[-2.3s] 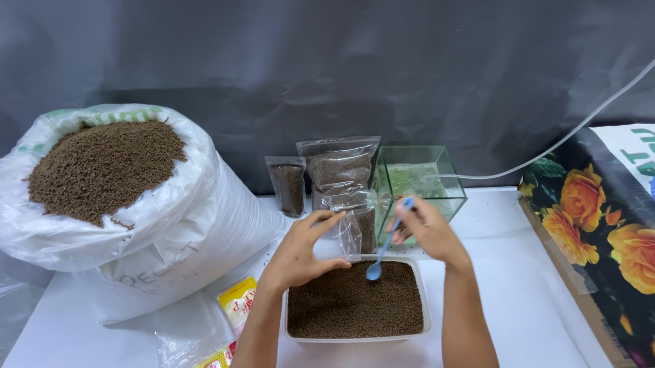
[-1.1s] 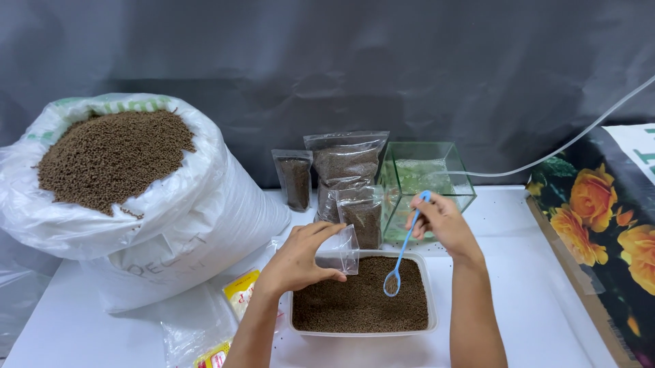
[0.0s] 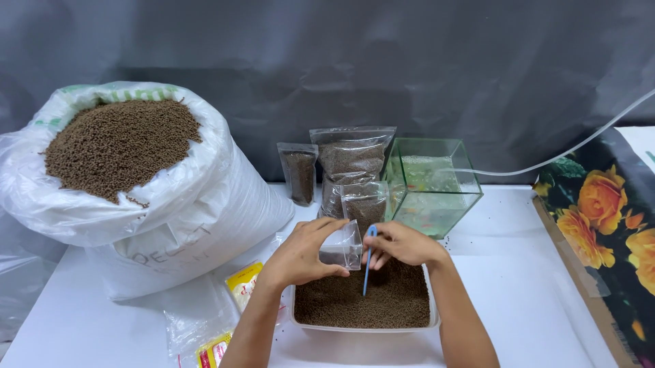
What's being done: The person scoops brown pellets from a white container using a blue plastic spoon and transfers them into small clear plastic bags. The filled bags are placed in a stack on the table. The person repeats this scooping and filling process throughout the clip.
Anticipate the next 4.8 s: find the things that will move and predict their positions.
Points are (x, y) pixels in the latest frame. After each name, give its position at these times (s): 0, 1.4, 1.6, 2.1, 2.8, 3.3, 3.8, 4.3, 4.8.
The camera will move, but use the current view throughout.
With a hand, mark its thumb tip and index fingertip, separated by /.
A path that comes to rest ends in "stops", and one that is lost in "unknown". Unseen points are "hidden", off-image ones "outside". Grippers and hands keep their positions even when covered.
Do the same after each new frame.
blue plastic spoon: (368, 262) (395, 221) (395, 221) (405, 227) (382, 258) (410, 238) (401, 222) (424, 218) (400, 222)
small clear plastic bag: (341, 246) (343, 246) (343, 246) (341, 240) (342, 248) (342, 248) (344, 253) (349, 253) (353, 255)
left hand: (349, 278)/(350, 221) (352, 279)/(356, 217) (352, 279)/(356, 215) (349, 268)/(353, 215) (351, 282)/(351, 222) (350, 283)/(350, 220) (349, 281)/(357, 221) (360, 281)/(365, 223) (365, 287)/(369, 223)
right hand: (365, 239)/(362, 252) (422, 201)/(411, 210) (424, 199)/(414, 209) (429, 194)/(418, 204) (383, 219)/(381, 231) (428, 200)/(423, 207) (433, 196)/(424, 202) (458, 189)/(449, 196) (426, 196)/(417, 205)

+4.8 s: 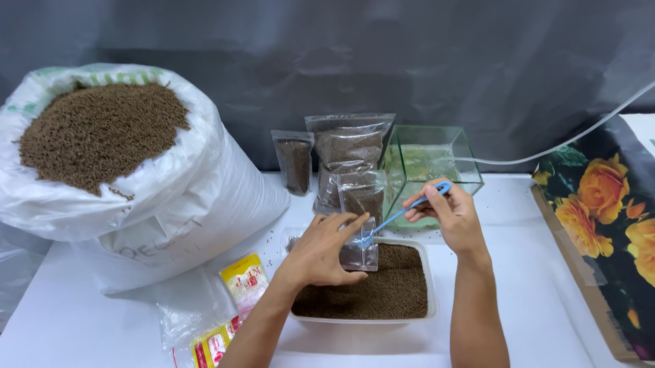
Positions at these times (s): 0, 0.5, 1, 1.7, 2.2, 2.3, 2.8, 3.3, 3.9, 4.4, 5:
blue plastic spoon: (401, 214) (406, 210) (422, 207) (372, 247) (391, 237) (399, 233) (418, 203) (429, 193) (395, 231) (394, 226) (386, 249)
small clear plastic bag: (353, 247) (353, 247) (352, 238) (349, 232) (348, 235) (348, 235) (350, 238) (348, 234) (352, 237) (352, 241) (346, 243)
left hand: (365, 279)/(369, 214) (365, 282)/(371, 215) (367, 268)/(368, 207) (360, 257)/(363, 201) (352, 264)/(360, 208) (352, 267)/(357, 208) (356, 274)/(359, 209) (355, 265)/(358, 205) (360, 265)/(364, 208) (350, 266)/(368, 216) (352, 272)/(357, 216)
right hand: (429, 187)/(419, 196) (434, 182)/(424, 191) (461, 182)/(449, 192) (373, 221)/(369, 233) (402, 198)/(396, 209) (412, 193)/(404, 204) (451, 173)/(442, 181) (472, 164)/(456, 176) (402, 199)/(395, 208) (406, 195)/(396, 208) (384, 208)/(386, 227)

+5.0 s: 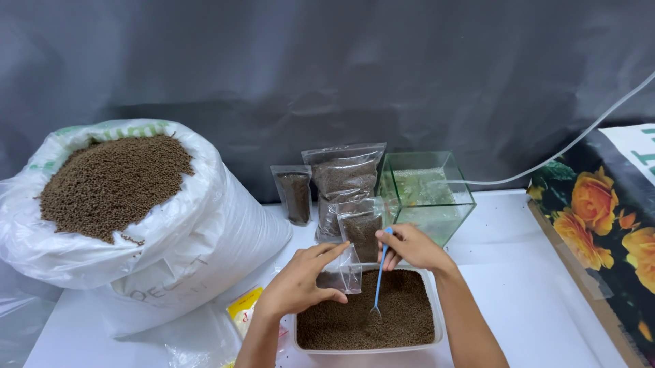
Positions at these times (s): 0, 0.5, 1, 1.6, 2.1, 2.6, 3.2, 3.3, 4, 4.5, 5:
blue plastic spoon: (381, 274) (395, 263) (406, 236) (409, 234) (374, 272) (405, 244) (402, 229) (399, 232) (391, 235) (412, 234) (379, 270)
small clear plastic bag: (340, 272) (338, 269) (343, 273) (342, 266) (342, 258) (340, 264) (343, 264) (343, 264) (341, 263) (340, 262) (350, 271)
left hand: (347, 300)/(349, 244) (347, 299)/(348, 239) (352, 304)/(353, 242) (350, 292)/(352, 236) (349, 284)/(354, 228) (346, 293)/(350, 234) (351, 291)/(352, 234) (351, 292)/(352, 234) (349, 290)/(351, 232) (347, 283)/(351, 238) (362, 299)/(358, 243)
right hand: (375, 233)/(380, 252) (402, 215)/(401, 233) (436, 198)/(425, 211) (439, 197)/(428, 213) (372, 244)/(368, 254) (421, 205)/(416, 215) (434, 204)/(425, 215) (428, 206)/(420, 217) (417, 206)/(409, 219) (433, 200)/(425, 216) (375, 242)/(375, 257)

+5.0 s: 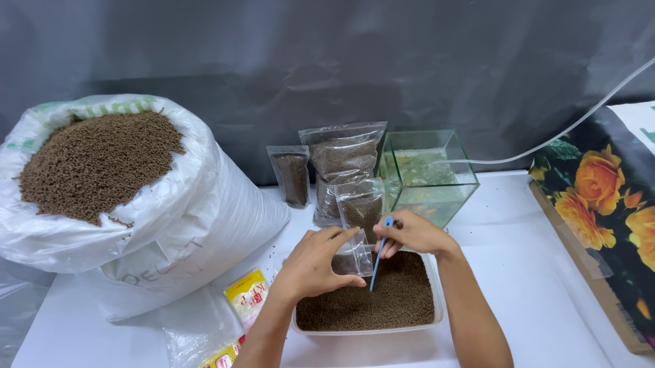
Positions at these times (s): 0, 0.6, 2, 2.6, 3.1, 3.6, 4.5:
blue plastic spoon: (379, 256) (411, 226) (406, 233) (419, 208) (429, 205) (401, 225) (381, 253)
small clear plastic bag: (350, 258) (348, 262) (340, 260) (343, 249) (339, 241) (338, 243) (340, 259)
left hand: (363, 285)/(358, 229) (362, 295)/(358, 236) (354, 297)/(350, 232) (355, 284)/(356, 218) (358, 278)/(346, 211) (355, 278)/(348, 214) (351, 293)/(349, 225)
right hand: (375, 227)/(374, 242) (433, 186)/(429, 198) (417, 194)/(414, 208) (459, 180)/(449, 195) (474, 174)/(463, 188) (416, 192)/(409, 207) (375, 223)/(373, 236)

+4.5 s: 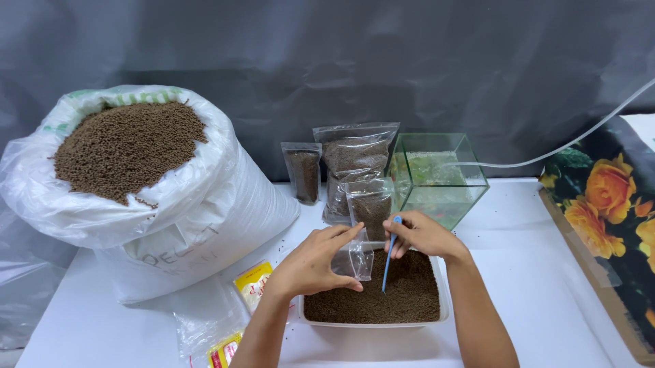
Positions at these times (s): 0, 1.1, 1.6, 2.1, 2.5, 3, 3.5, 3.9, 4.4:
blue plastic spoon: (390, 256) (404, 239) (416, 219) (410, 212) (405, 223) (373, 249) (377, 243) (401, 218) (413, 201)
small clear plastic bag: (351, 258) (348, 249) (351, 252) (353, 245) (345, 236) (340, 243) stops
left hand: (360, 291)/(360, 225) (355, 286)/(357, 220) (358, 288)/(360, 222) (366, 279)/(366, 213) (357, 266)/(355, 210) (353, 277)/(350, 214) (354, 280)/(352, 221) (351, 282)/(351, 219) (353, 272)/(354, 216)
right hand: (385, 225)/(383, 238) (416, 198)/(407, 203) (444, 183)/(437, 186) (442, 193)/(432, 194) (419, 191)/(417, 195) (371, 223)/(369, 231) (388, 205)/(383, 210) (425, 184)/(419, 187) (452, 176)/(443, 181)

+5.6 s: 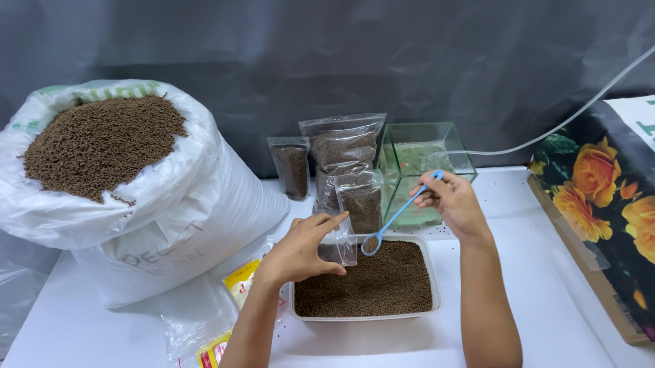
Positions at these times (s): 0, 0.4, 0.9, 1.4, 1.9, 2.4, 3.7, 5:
blue plastic spoon: (401, 211) (398, 202) (363, 239) (369, 243) (387, 232) (403, 217) (379, 224) (398, 210)
small clear plastic bag: (336, 243) (334, 241) (319, 223) (320, 222) (324, 224) (330, 231) (333, 235) (340, 242)
left hand: (343, 277)/(346, 213) (343, 272)/(342, 207) (333, 255)/(323, 190) (331, 255)/(324, 191) (332, 259)/(326, 193) (341, 266)/(335, 201) (345, 269)/(342, 203) (346, 272)/(349, 213)
right hand: (424, 178)/(418, 182) (435, 176)/(427, 180) (375, 222)/(370, 227) (376, 227)/(372, 235) (391, 209)/(388, 218) (404, 198)/(404, 208) (385, 201)/(383, 212) (420, 191)/(413, 203)

